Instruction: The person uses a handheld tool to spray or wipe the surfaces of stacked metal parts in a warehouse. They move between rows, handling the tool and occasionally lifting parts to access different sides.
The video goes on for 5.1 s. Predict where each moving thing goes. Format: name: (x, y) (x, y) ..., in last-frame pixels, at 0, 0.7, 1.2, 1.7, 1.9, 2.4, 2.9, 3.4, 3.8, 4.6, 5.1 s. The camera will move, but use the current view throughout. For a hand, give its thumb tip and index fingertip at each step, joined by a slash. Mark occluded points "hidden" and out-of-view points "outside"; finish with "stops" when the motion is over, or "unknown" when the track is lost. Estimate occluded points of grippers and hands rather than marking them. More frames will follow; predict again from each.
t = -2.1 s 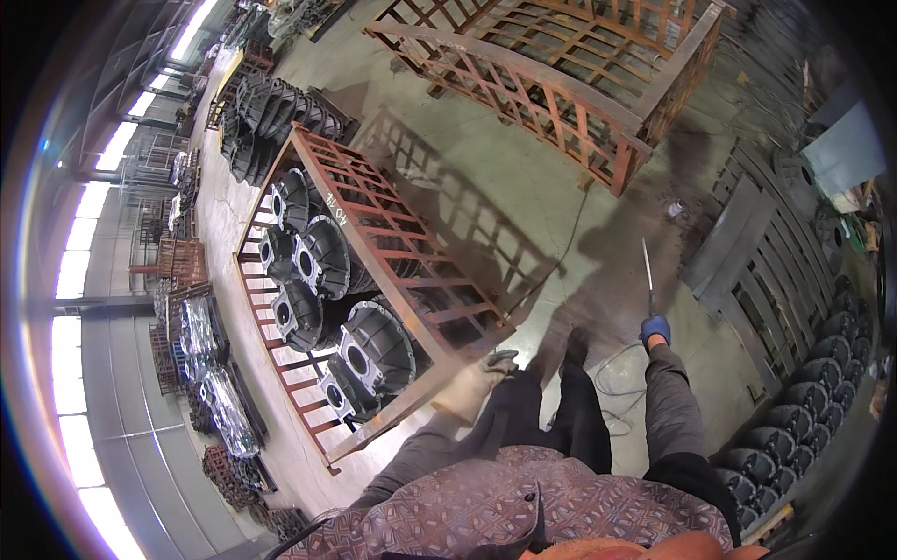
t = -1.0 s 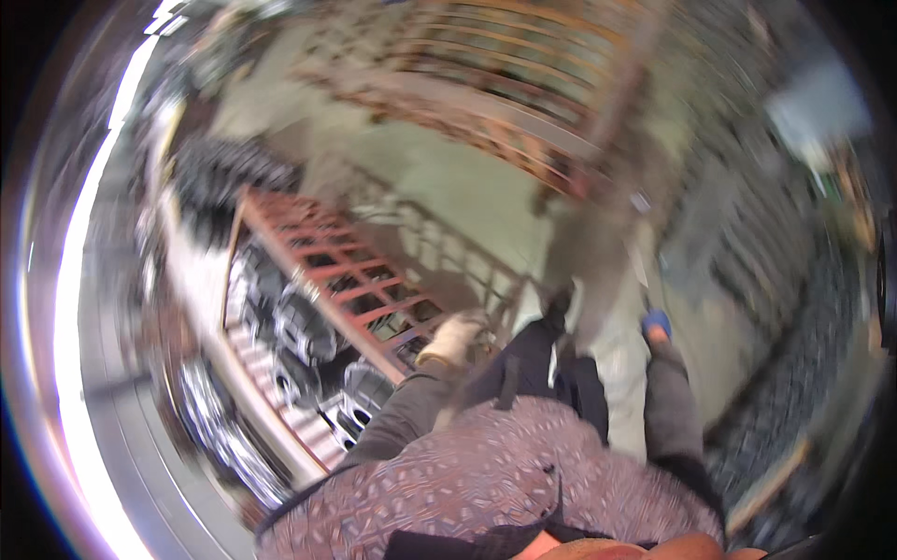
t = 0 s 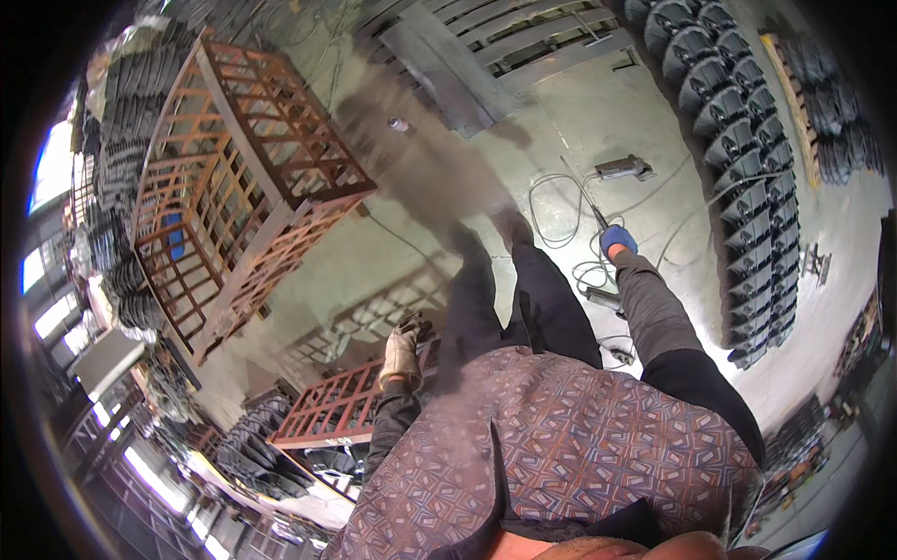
air blow gun with long metal nozzle and hose: (600, 218) (673, 264) (691, 267) (700, 299) (701, 271) (674, 165) (674, 107) (693, 121) (689, 141) (652, 155) (622, 127)
left hand: (418, 327)/(421, 320) (441, 289)/(446, 277) (481, 304)/(478, 293) (510, 245)/(502, 236) (508, 203)/(520, 198) (573, 88)/(562, 88) (568, 101)/(563, 103) (569, 121)/(563, 121) (611, 239)/(602, 225) (661, 340)/(654, 334) (670, 369)/(663, 365)
right hand: (607, 232)/(610, 235) (652, 277)/(649, 282) (683, 264)/(677, 265) (695, 292)/(691, 291) (692, 267)/(688, 267) (665, 169)/(660, 173) (673, 113)/(670, 121) (702, 139)/(703, 147) (704, 154)/(704, 156) (669, 154)/(667, 152) (637, 126)/(636, 124)

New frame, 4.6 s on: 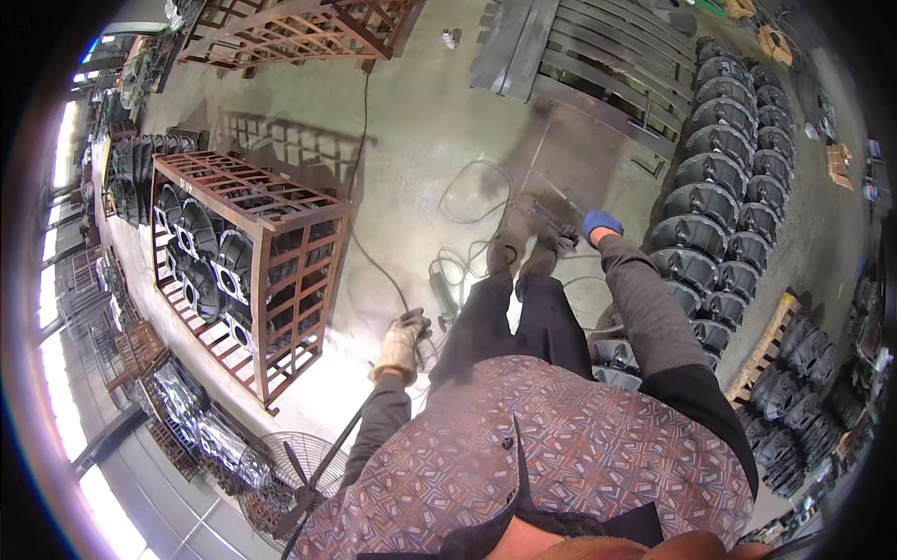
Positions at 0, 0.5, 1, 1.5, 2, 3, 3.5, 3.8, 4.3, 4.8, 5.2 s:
air blow gun with long metal nozzle and hose: (573, 207) (573, 167) (541, 140) (529, 184) (533, 293) (511, 375) (490, 402) (478, 424) (476, 422) (499, 378) (504, 353)
left hand: (420, 324)/(422, 318) (411, 366)/(412, 361) (467, 407)/(465, 403) (458, 415)/(459, 408) (458, 456)/(460, 449) (441, 472)/(441, 464) (437, 492)/(437, 484) (436, 491)/(435, 483) stops
right hand: (587, 219)/(590, 220) (585, 177)/(587, 179) (561, 148)/(566, 147) (544, 183)/(549, 180) (538, 290)/(547, 286) (519, 376)/(525, 371) (498, 410)/(505, 406) (483, 428)/(489, 425) (486, 425)/(491, 421) (509, 387)/(514, 381) (517, 362)/(521, 357)

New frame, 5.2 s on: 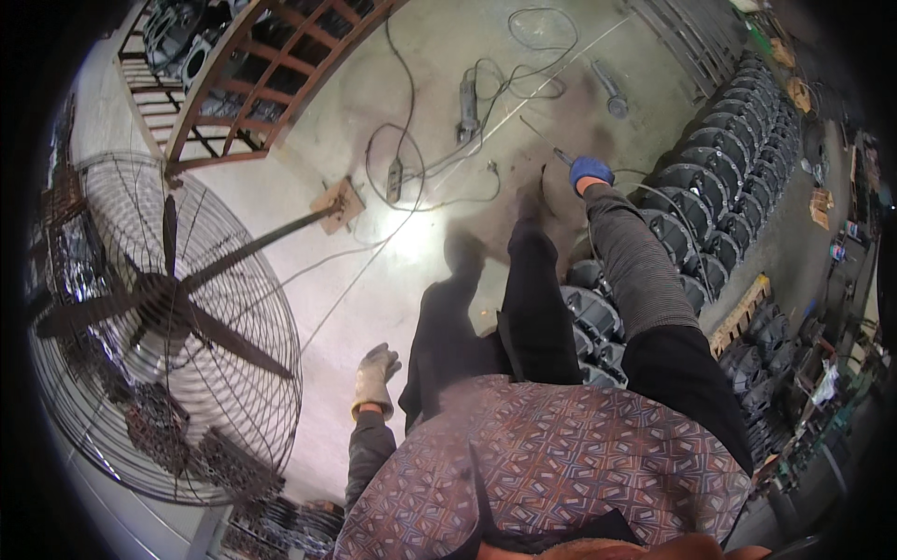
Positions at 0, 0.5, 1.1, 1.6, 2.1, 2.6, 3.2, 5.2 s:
air blow gun with long metal nozzle and hose: (561, 155) (621, 90) (620, 39) (692, 158) (684, 228) (506, 211) (395, 298) (308, 385)
left hand: (390, 356)/(387, 347) (431, 277)/(423, 277) (477, 209)/(464, 212) (445, 221)/(440, 219) (410, 300)/(408, 290) (439, 421)/(437, 416) (402, 454)/(402, 447) (283, 452)/(286, 447)
right hand: (578, 167)/(579, 168) (630, 98)/(631, 102) (635, 47)/(633, 52) (698, 168)/(697, 174) (681, 234)/(682, 237) (531, 208)/(535, 205) (411, 304)/(418, 296) (318, 399)/(327, 394)

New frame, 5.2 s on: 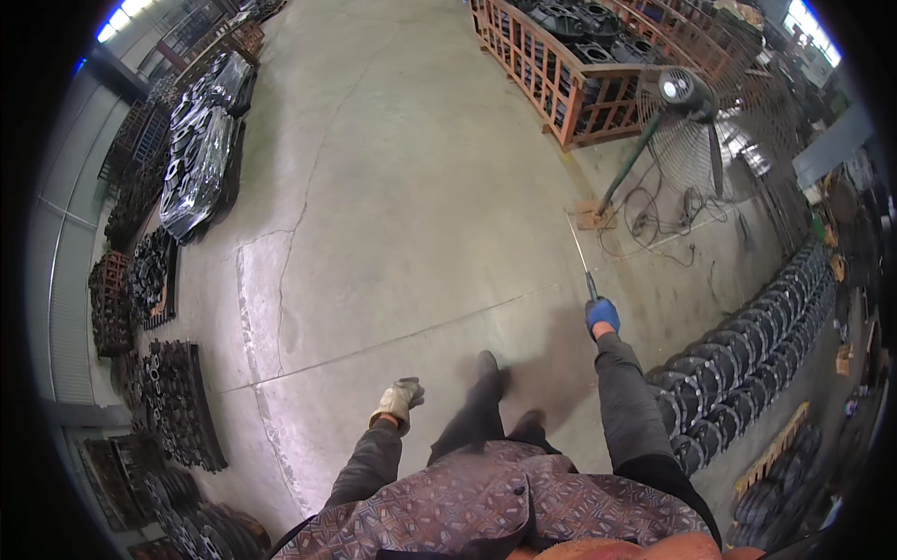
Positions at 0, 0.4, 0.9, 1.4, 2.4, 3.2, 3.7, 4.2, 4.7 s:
air blow gun with long metal nozzle and hose: (590, 284) (603, 362) (616, 447) (590, 482) (588, 508) outside outside outside outside
left hand: (414, 382)/(419, 381) (430, 421)/(433, 419) (436, 416)/(438, 414) (461, 376)/(459, 376) (483, 401)/(481, 400) (559, 435)/(557, 432) (644, 462)/(642, 459) (652, 489)/(650, 485) (642, 501)/(639, 499)
right hand: (592, 303)/(594, 308) (599, 376)/(602, 371) (608, 458)/(616, 453) (578, 480)/(585, 477) (584, 494)/(585, 490) outside outside outside outside

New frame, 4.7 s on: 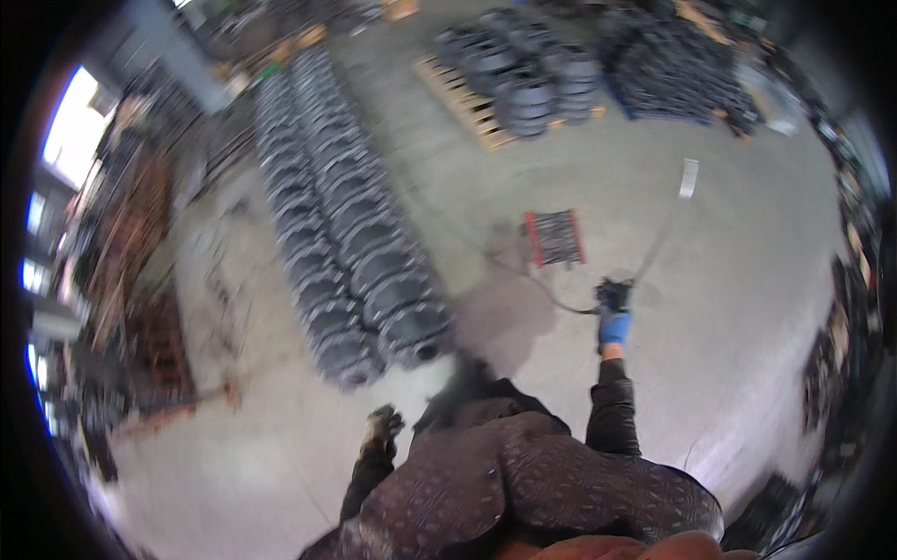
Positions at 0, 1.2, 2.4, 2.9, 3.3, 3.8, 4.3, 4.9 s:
air blow gun with long metal nozzle and hose: (619, 290) (571, 189) (537, 177) (557, 159) (586, 143) (613, 78) (547, 65) (525, 103)
left hand: (388, 410)/(393, 407) (441, 390)/(440, 395) (312, 454)/(325, 429) (345, 419)/(352, 400) (437, 435)/(442, 438) (417, 411)/(424, 408) (443, 386)/(451, 385) (412, 329)/(414, 334)
right hand: (602, 291)/(605, 281) (567, 201)/(564, 192) (526, 196)/(521, 191) (548, 172)/(553, 170) (571, 151)/(565, 142) (585, 77)/(583, 68) (532, 69)/(533, 65) (522, 111)/(518, 104)

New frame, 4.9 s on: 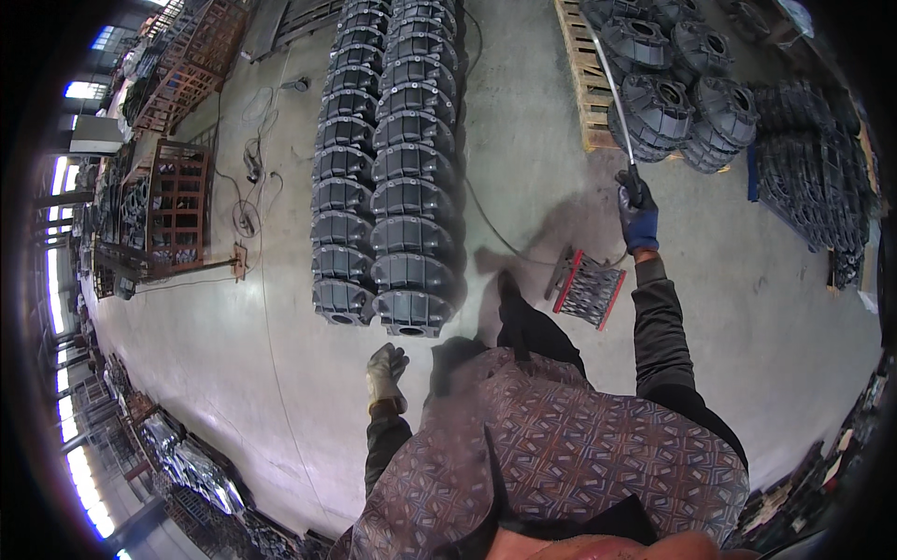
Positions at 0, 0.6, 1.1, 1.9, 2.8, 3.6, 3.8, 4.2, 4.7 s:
air blow gun with long metal nozzle and hose: (634, 179) (547, 236) (533, 256) (510, 276) (434, 292) (345, 256) (319, 261) (287, 268) (268, 231)
left hand: (387, 348)/(390, 345) (408, 390)/(411, 393) (401, 417)/(408, 414) (469, 472)/(474, 469) (469, 496)/(474, 487) (354, 469)/(361, 464) (335, 469)/(344, 464) (279, 423)/(281, 424) (213, 305)/(219, 299)
right hand: (622, 188)/(625, 174) (548, 251)/(551, 243) (541, 278)/(544, 274) (526, 281)/(531, 275) (443, 296)/(444, 286) (341, 272)/(347, 261) (314, 277)/(325, 270) (276, 273)/(285, 266) (261, 230)/(265, 220)

